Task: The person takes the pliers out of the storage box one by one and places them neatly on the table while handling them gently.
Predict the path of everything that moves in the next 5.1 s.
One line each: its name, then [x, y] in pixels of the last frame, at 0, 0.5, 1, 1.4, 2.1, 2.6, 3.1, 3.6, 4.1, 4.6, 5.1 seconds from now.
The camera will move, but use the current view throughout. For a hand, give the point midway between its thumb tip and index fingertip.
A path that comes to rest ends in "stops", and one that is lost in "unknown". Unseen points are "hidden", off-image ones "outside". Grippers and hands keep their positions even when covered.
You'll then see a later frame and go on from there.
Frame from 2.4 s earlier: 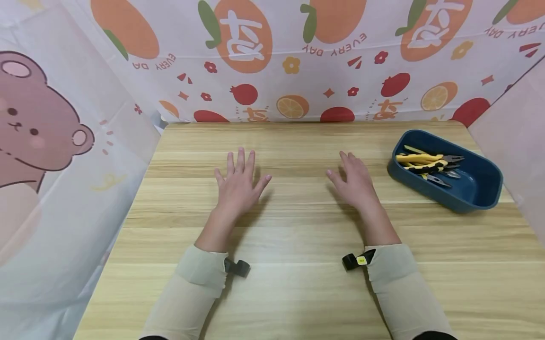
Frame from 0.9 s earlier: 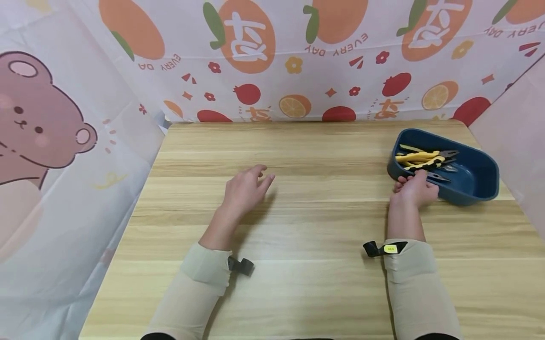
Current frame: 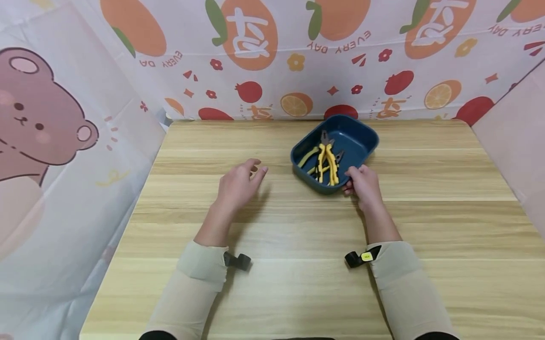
blue plastic storage box: [335, 153] [296, 170] [282, 177] [256, 178] [234, 177] stops
yellow and black combination pliers: [327, 157] [292, 177] [277, 185] [253, 184] [231, 184] [232, 183] [229, 181] stops
yellow and black needle-nose pliers: [335, 164] [301, 182] [286, 187] [262, 188] [243, 186] stops
left hand: [249, 164] [247, 165] [236, 165] [211, 166] [187, 167] [189, 166] [188, 171] [187, 176] stops
right hand: [336, 173] [308, 188] [294, 191] [292, 190] [292, 190] [288, 191] [267, 186] [221, 186] [213, 185] stops

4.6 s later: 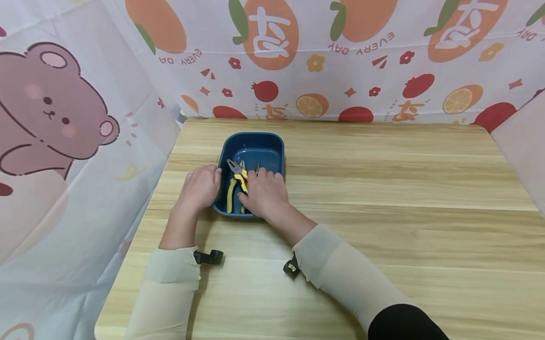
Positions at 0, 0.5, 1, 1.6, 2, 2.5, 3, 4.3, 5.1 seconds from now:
yellow and black combination pliers: [243, 179] [241, 179] [240, 178] [238, 168] [242, 162] [269, 153] [297, 156] [301, 184] [301, 185]
right hand: [230, 186] [228, 182] [227, 177] [221, 165] [222, 153] [248, 143] [278, 146] [284, 173] [284, 173]

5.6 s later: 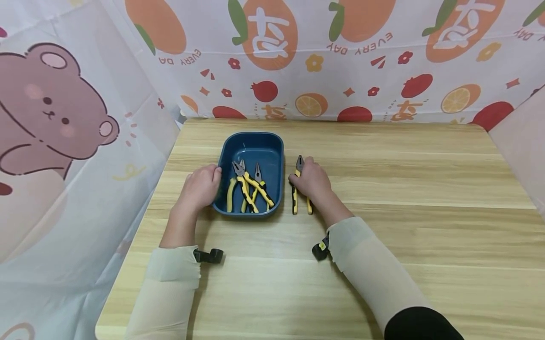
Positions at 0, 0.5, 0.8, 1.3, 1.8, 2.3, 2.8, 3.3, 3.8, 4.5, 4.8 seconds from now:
right hand: [284, 172] [284, 171] [284, 171] [284, 171] [284, 171] [284, 171] [284, 171] [286, 168] [267, 161] [229, 176] [224, 181]

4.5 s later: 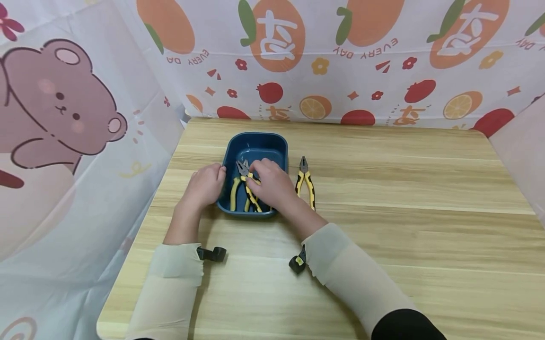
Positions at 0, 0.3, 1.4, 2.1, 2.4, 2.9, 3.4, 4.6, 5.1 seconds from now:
yellow and black combination pliers: [250, 184] [249, 181] [249, 179] [249, 175] [252, 169] [253, 168] [253, 166] [285, 154] [321, 161]
right hand: [234, 176] [228, 181] [226, 191] [231, 171] [235, 167] [234, 164] [235, 163] [270, 138] [304, 149]

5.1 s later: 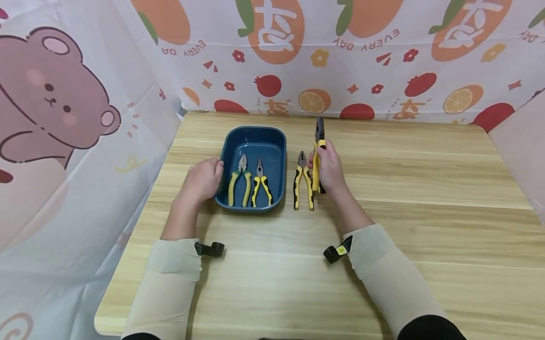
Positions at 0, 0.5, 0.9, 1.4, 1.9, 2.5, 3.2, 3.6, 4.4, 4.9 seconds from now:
yellow and black combination pliers: [319, 155] [335, 161] [345, 159] [337, 173] [336, 178] stops
right hand: [303, 144] [318, 149] [328, 146] [320, 162] [319, 171] stops

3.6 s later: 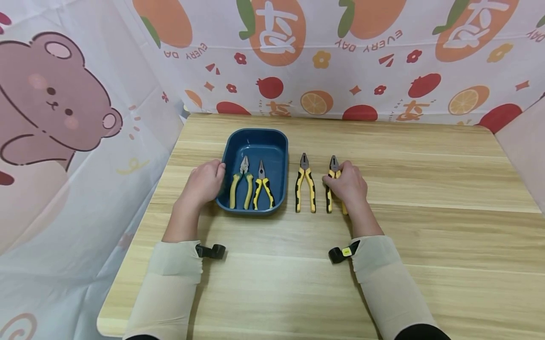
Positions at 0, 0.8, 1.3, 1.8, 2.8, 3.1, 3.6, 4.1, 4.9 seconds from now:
right hand: [318, 174] [317, 174] [317, 173] [317, 173] [322, 166] [309, 154] [237, 166] [237, 175] [238, 185]

